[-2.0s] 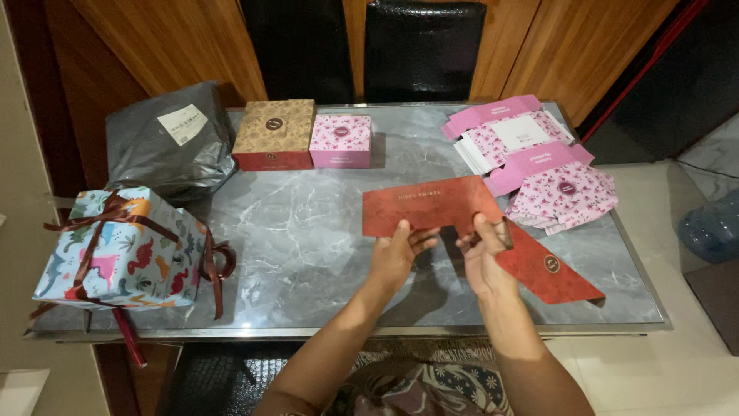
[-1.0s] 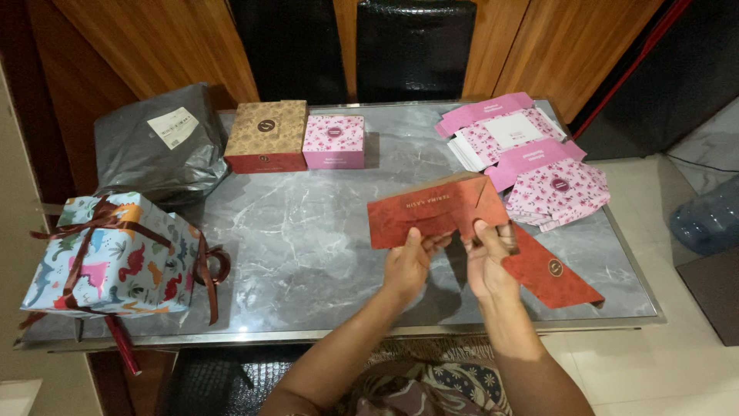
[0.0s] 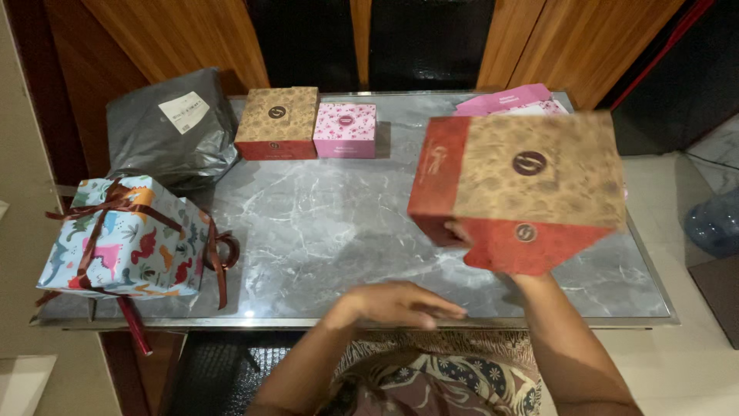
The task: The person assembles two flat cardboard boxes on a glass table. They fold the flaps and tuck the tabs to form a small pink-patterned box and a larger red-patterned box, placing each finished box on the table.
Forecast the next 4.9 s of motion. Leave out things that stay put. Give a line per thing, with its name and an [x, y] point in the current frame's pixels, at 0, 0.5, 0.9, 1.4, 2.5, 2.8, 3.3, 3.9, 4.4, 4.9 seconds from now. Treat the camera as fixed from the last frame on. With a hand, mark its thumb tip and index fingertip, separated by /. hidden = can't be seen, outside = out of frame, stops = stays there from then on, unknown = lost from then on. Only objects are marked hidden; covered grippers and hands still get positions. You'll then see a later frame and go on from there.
red and tan cardboard box: [517, 185] [436, 228] [436, 231] [440, 218] [445, 211] [442, 211] [444, 210] [444, 214] [455, 213] [479, 222]
left hand: [435, 323]/[457, 308] [377, 248]/[347, 181] [382, 246]/[371, 194] [388, 220]/[377, 199] [388, 216]/[380, 190] [386, 212]/[382, 191] [387, 212]/[386, 191] [388, 216]/[399, 219] [402, 217]/[406, 208] [442, 280]/[442, 231]
right hand: [481, 216]/[476, 192] [461, 282]/[454, 247] [510, 237]/[508, 215] [475, 251]/[512, 217] [474, 249]/[497, 208] [472, 250]/[493, 206] [472, 251]/[492, 209] [473, 254]/[493, 212] [484, 260]/[504, 216] [502, 268]/[503, 243]

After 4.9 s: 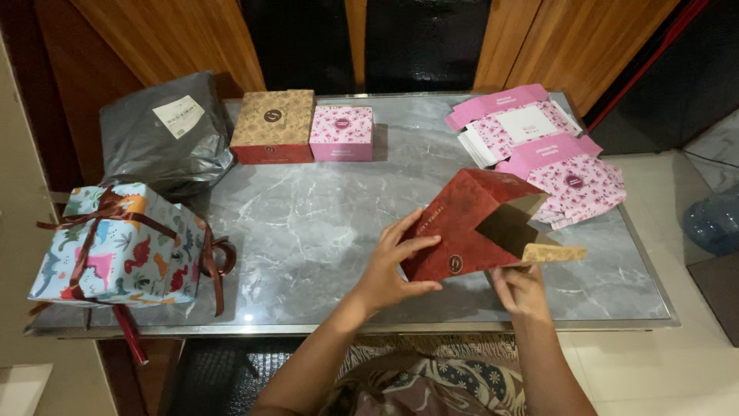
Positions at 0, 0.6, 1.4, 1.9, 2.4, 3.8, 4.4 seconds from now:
red and tan cardboard box: [476, 228] [482, 237] [469, 214] [477, 208] [484, 205] [491, 208] [481, 209]
left hand: [439, 288]/[438, 238] [436, 303]/[397, 206] [443, 272]/[402, 194] [461, 270]/[422, 187] [462, 268]/[423, 190] [460, 267]/[443, 220] [464, 258]/[432, 188]
right hand: [500, 274]/[501, 248] [506, 268]/[522, 235] [546, 249]/[591, 217] [472, 245]/[472, 218] [496, 242]/[487, 226] [483, 231]/[486, 222] [464, 236]/[480, 200]

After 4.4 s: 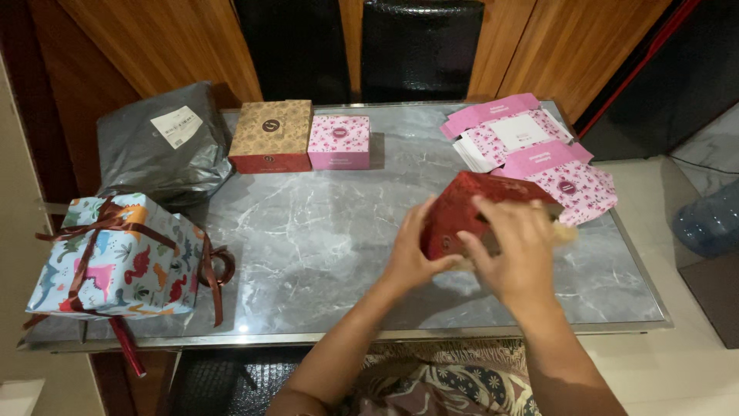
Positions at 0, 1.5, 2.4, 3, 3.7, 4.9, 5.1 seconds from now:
red and tan cardboard box: [479, 213] [429, 224] [438, 230] [436, 227] [438, 237] stops
left hand: [463, 262]/[430, 193] [405, 249]/[398, 223] [399, 231]/[397, 220] [401, 233]/[398, 219] [398, 238]/[393, 219] [398, 236]/[397, 222] [396, 233]/[399, 220]
right hand: [464, 239]/[479, 204] [474, 272]/[484, 228] [461, 280]/[474, 269] [465, 284]/[483, 291] [456, 291]/[487, 284] [484, 284]/[504, 289] [491, 298]/[502, 288]

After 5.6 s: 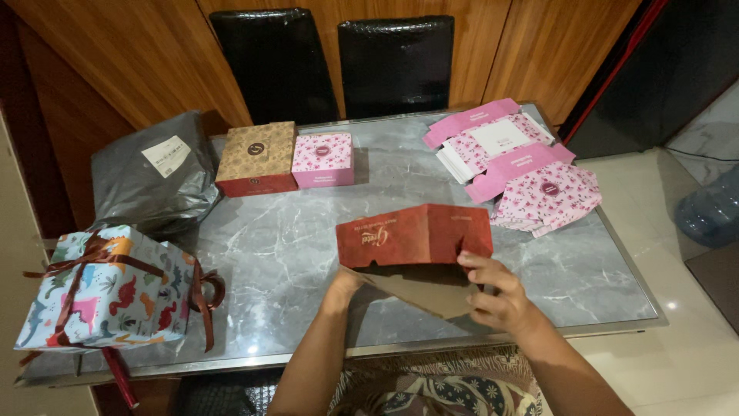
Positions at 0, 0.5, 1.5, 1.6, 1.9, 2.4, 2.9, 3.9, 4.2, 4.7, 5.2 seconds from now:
red and tan cardboard box: [416, 252] [418, 245] [397, 231] [398, 230] [396, 232] [398, 229] [401, 224] [397, 222] [402, 233] [401, 241] [404, 245]
left hand: [377, 246]/[377, 228] [381, 255]/[376, 236] [362, 259]/[345, 206] [341, 244]/[342, 202] [342, 225]/[345, 202] [354, 245]/[343, 196] [360, 235]/[346, 192] [361, 217]/[348, 189] [354, 182]/[368, 176] [368, 195]/[371, 193] [376, 197]/[379, 199]
right hand: [461, 297]/[474, 295] [453, 285]/[472, 270] [445, 265]/[455, 239] [446, 263]/[456, 238] [439, 267]/[473, 218] [435, 251]/[442, 205] [437, 240]/[437, 209] [432, 216]/[435, 198] [446, 192]/[440, 183] [445, 193]/[444, 179] [431, 199]/[430, 200]

